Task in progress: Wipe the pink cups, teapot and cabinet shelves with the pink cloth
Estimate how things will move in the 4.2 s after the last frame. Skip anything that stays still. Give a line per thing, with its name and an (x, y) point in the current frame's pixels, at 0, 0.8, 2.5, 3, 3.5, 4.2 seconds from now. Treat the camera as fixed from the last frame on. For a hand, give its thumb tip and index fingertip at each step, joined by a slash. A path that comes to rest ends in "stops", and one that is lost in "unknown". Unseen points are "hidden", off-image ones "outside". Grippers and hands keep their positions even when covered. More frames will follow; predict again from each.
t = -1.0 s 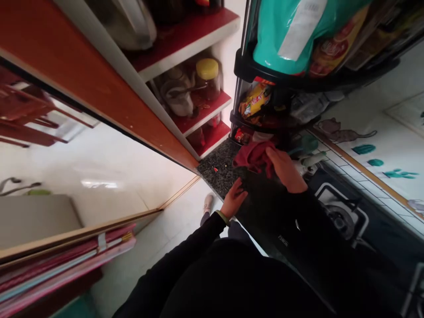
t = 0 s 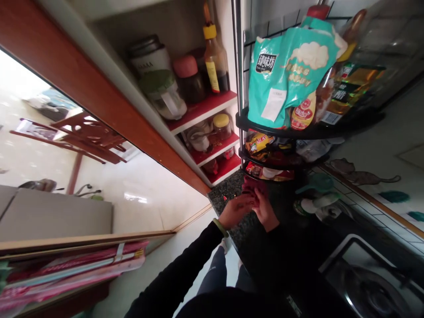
pink cloth: (252, 188) (255, 205) (267, 226) (266, 228) (266, 233) (264, 232)
pink lidded cup with red handle: (211, 166) hidden (265, 189) stops
pink lidded cup with red handle: (229, 153) (229, 153) (240, 177) (249, 182) stops
right hand: (253, 189)/(249, 186) (265, 198)/(256, 199) (274, 221)/(270, 220) (273, 223)/(268, 222) (273, 228)/(270, 227) (273, 228)/(268, 225)

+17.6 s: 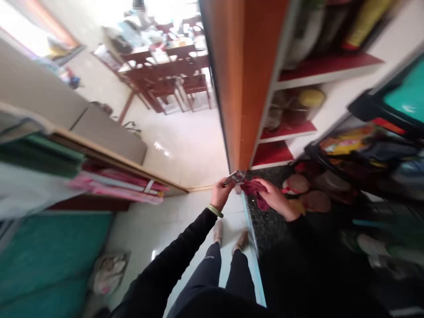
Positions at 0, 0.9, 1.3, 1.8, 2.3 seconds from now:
pink cloth: (256, 192) outside outside outside outside
crumpled plastic wrapper: (234, 179) outside hidden hidden hidden
left hand: (236, 181)/(236, 183) outside outside outside outside
right hand: (259, 191)/(249, 182) outside outside outside unknown

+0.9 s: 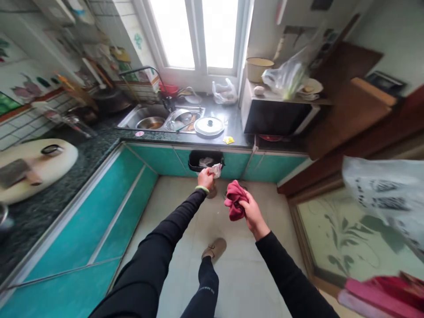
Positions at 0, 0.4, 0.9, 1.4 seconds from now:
pink cloth: (235, 200) (210, 149) (196, 144) (200, 141)
left hand: (214, 175)/(214, 173) (200, 150)/(200, 152) (199, 146)/(198, 142) (203, 148)/(202, 149)
right hand: (237, 202)/(237, 190) (209, 145)/(210, 145) (196, 133)/(197, 137) unknown

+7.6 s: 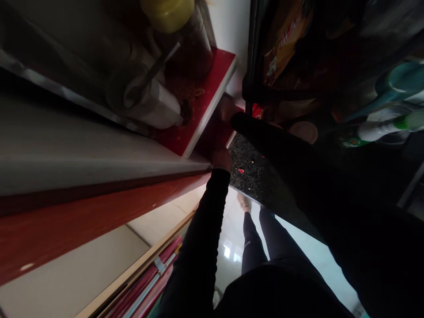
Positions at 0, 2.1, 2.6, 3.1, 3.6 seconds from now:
pink cloth: hidden (333, 198) (299, 169) (297, 155) (279, 162)

